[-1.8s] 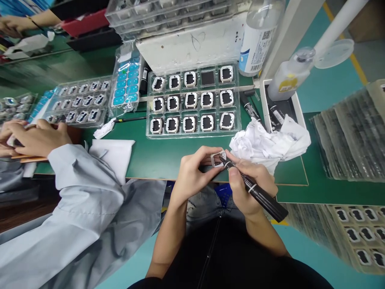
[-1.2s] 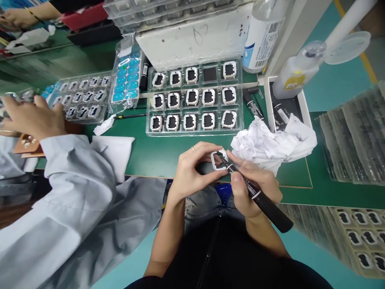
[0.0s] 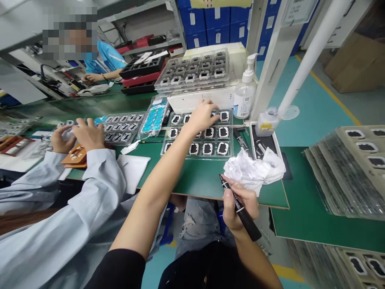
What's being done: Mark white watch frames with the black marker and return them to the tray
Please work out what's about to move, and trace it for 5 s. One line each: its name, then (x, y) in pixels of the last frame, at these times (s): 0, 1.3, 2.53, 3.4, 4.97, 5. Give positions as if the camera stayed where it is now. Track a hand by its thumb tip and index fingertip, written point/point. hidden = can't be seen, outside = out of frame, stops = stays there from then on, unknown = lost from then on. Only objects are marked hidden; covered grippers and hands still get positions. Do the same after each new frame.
black marker: (241, 210) (236, 197) (226, 198) (233, 201) (247, 214) (248, 214)
white watch frame: (224, 116) (208, 173) (208, 174) (209, 174) (206, 171) (205, 169)
left hand: (218, 117)/(218, 112) (214, 181)/(212, 166) (211, 182)/(212, 169) (214, 182)/(212, 170) (213, 182)/(209, 165) (212, 180)/(207, 163)
right hand: (227, 190)/(229, 191) (218, 178)/(221, 181) (212, 179)/(211, 177) (214, 179)/(215, 183) (230, 194)/(228, 192) (233, 196)/(229, 195)

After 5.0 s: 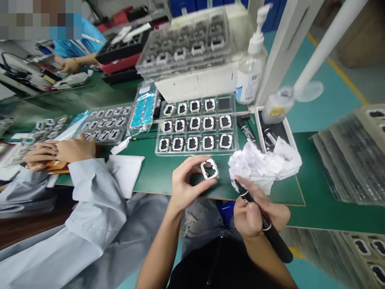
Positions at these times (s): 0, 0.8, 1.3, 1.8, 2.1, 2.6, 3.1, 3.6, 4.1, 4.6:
black marker: (265, 222) (258, 220) (259, 215) (255, 213) (255, 215) (253, 215) (249, 212) (248, 214) stops
white watch frame: (209, 105) (209, 105) (209, 105) (209, 105) (210, 100) (174, 100) hidden hidden hidden hidden
white watch frame: (209, 169) (225, 100) (225, 100) (225, 100) (223, 99) (182, 92) hidden hidden hidden hidden
clear plastic tray of watch frames: (196, 124) (196, 124) (196, 124) (196, 124) (193, 121) (147, 134) (156, 18) (174, 39) (183, 30) (178, 33)
left hand: (217, 180)/(211, 160) (197, 143)/(194, 140) (177, 148)/(186, 141) (174, 147)/(174, 147) (189, 131)/(182, 134) (147, 159)/(143, 159) (143, 17)/(138, 29) (174, 75)/(162, 73) (201, 79)/(184, 48) (191, 68)/(181, 52)
right hand: (244, 199)/(240, 198) (240, 197)/(247, 202) (241, 192)/(248, 194) (240, 192)/(244, 193) (237, 192)/(242, 193) (235, 192)/(240, 193) (234, 190)/(236, 193) stops

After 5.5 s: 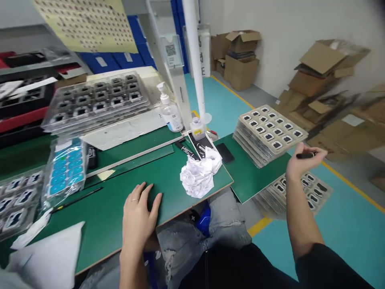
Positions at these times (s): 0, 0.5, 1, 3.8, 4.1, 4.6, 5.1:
black marker: hidden hidden hidden (239, 189) (255, 183) (244, 174) (252, 174)
beige tray of watch frames: (273, 128) (271, 129) (274, 122) (170, 192) (153, 201) (147, 207) hidden
left hand: (159, 196)/(154, 186) (159, 195)/(155, 187) (157, 195)/(154, 188) (113, 236)/(130, 207) (63, 223)/(99, 197) (91, 189)/(125, 181) unknown

